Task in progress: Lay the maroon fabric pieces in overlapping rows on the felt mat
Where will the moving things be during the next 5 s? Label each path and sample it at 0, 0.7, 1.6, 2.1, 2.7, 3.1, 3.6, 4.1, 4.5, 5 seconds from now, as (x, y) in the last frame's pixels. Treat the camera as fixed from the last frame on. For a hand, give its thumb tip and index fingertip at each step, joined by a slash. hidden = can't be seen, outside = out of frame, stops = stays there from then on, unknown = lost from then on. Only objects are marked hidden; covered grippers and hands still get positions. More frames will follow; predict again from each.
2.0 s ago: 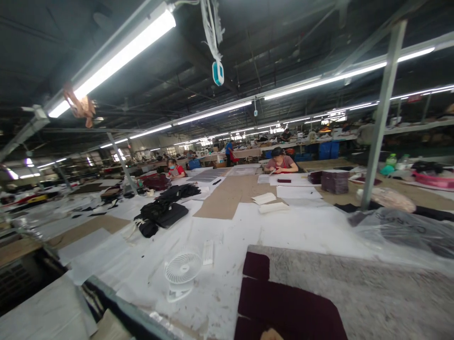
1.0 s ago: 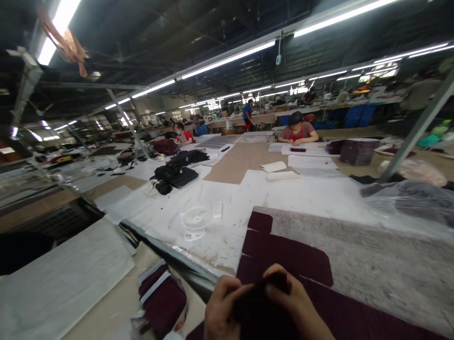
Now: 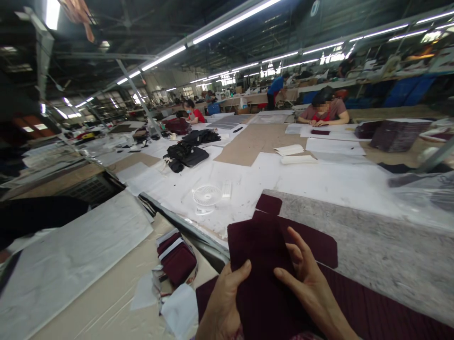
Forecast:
stack of maroon fabric pieces: (264, 279) (263, 280) (259, 276) (258, 270) (259, 274) (258, 273) (258, 270) (253, 266) stops
left hand: (253, 261)/(256, 246) (251, 264)/(254, 245) (252, 267)/(255, 252) (250, 263)/(251, 247) (252, 266)/(252, 246) (252, 263)/(251, 243) (251, 261)/(252, 242) (246, 256)/(248, 245) (246, 257)/(246, 237) (246, 256)/(246, 236)
right hand: (276, 264)/(284, 234) (280, 267)/(275, 258) (276, 262)/(276, 250) (274, 262)/(273, 257) (271, 265)/(269, 262) (272, 265)/(270, 263) (276, 244)/(274, 226) (272, 256)/(262, 244) (265, 256)/(257, 241) (269, 247)/(266, 227)

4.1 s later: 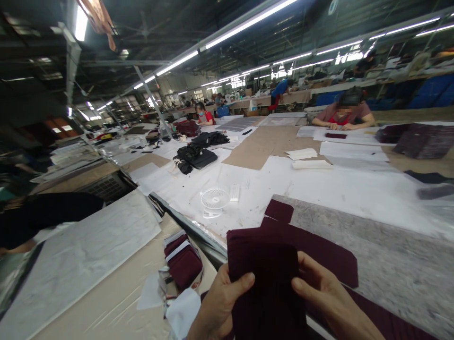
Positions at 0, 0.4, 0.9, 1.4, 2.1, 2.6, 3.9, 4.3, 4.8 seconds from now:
stack of maroon fabric pieces: (266, 286) (265, 282) (263, 282) (264, 284) (259, 281) (262, 274) (259, 275) (261, 283) (268, 282)
left hand: (259, 274)/(261, 261) (259, 276)/(258, 252) (259, 274)/(258, 249) (259, 283)/(262, 260) (253, 277)/(255, 257) (256, 269)/(256, 248) (215, 237)/(232, 232) (208, 252)/(240, 254) (259, 281)/(250, 247)
right hand: (288, 277)/(275, 260) (280, 275)/(270, 256) (284, 265)/(280, 241) (288, 254)/(282, 235) (289, 265)/(270, 247) (278, 269)/(269, 243) (276, 274)/(263, 247) (279, 279)/(266, 267) (281, 272)/(270, 257)

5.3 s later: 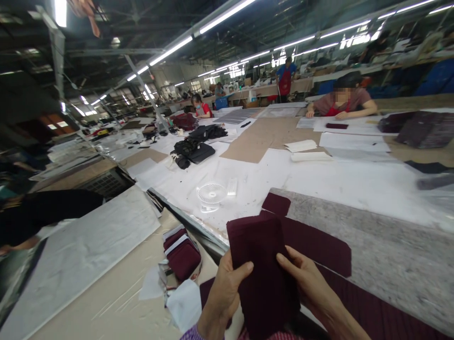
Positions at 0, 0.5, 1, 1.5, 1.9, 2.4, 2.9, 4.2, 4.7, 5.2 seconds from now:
stack of maroon fabric pieces: (262, 272) (370, 276) (374, 281) (354, 265) (348, 256) (351, 256) (356, 261) stops
left hand: (255, 264)/(248, 236) (288, 251)/(290, 245) (309, 266)/(317, 253) (309, 265)/(316, 252) (308, 264)/(315, 251) (308, 264)/(315, 250) (309, 264)/(314, 251) (308, 261)/(312, 245) (309, 262)/(319, 251) (311, 252)/(317, 245)
right hand: (274, 253)/(267, 245) (384, 264)/(377, 261) (368, 256)/(365, 261) (340, 243)/(346, 247) (337, 239)/(337, 241) (347, 242)/(343, 244) (347, 239)/(346, 242) (338, 243)/(341, 245) (338, 243)/(341, 244) (338, 242)/(339, 241)

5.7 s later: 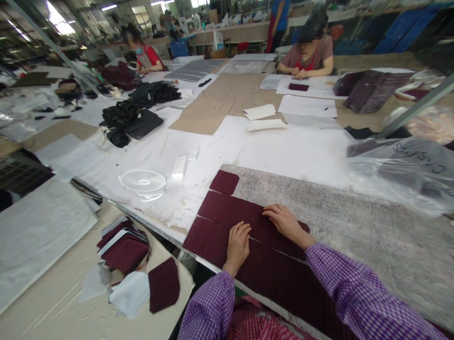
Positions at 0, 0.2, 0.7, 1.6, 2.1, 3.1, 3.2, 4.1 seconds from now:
left hand: (247, 235)/(253, 228) (246, 235)/(253, 228) (247, 235)/(253, 228) (250, 237)/(258, 228) (251, 238)/(258, 231) (251, 238)/(259, 231) (251, 238)/(258, 230) (259, 235)/(258, 231)
right hand: (269, 218)/(263, 215) (261, 224)/(254, 222) (269, 231)/(261, 231) (272, 215)/(268, 211) (268, 217)/(269, 215) (283, 220)/(285, 219) (283, 220)/(285, 218) (282, 220)/(277, 211)

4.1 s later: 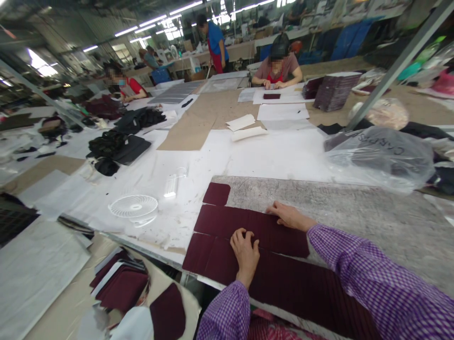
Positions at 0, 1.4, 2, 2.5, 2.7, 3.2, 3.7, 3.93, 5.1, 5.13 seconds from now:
left hand: (255, 241)/(254, 237) (256, 239)/(254, 236) (256, 240)/(253, 236) (266, 247)/(273, 237) (268, 250)/(275, 239) (268, 250)/(276, 242) (267, 250)/(276, 243) (268, 251)/(276, 243) (252, 254)/(258, 240) (245, 254)/(251, 240)
right hand: (275, 221)/(269, 213) (278, 221)/(279, 218) (278, 220)/(278, 216) (279, 219)/(280, 215) (279, 219)/(281, 216) (285, 223)/(283, 219) (282, 228)/(284, 227) (273, 224)/(272, 221) (261, 228)/(262, 211) (259, 228)/(260, 211)

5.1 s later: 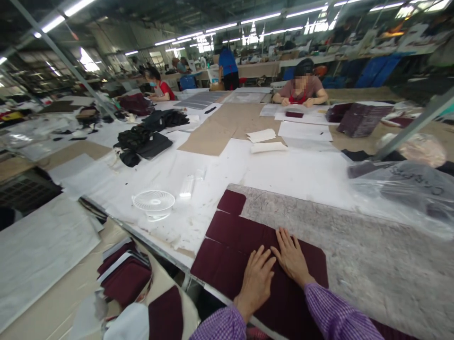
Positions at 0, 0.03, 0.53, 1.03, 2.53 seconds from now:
left hand: (270, 274)/(277, 260) (262, 273)/(269, 258) (182, 286)/(182, 274) (150, 325)/(144, 327) unknown
right hand: (278, 247)/(280, 229) (276, 247)/(279, 229) (255, 240)/(260, 222) (226, 237)/(232, 218) (279, 243)/(289, 230)

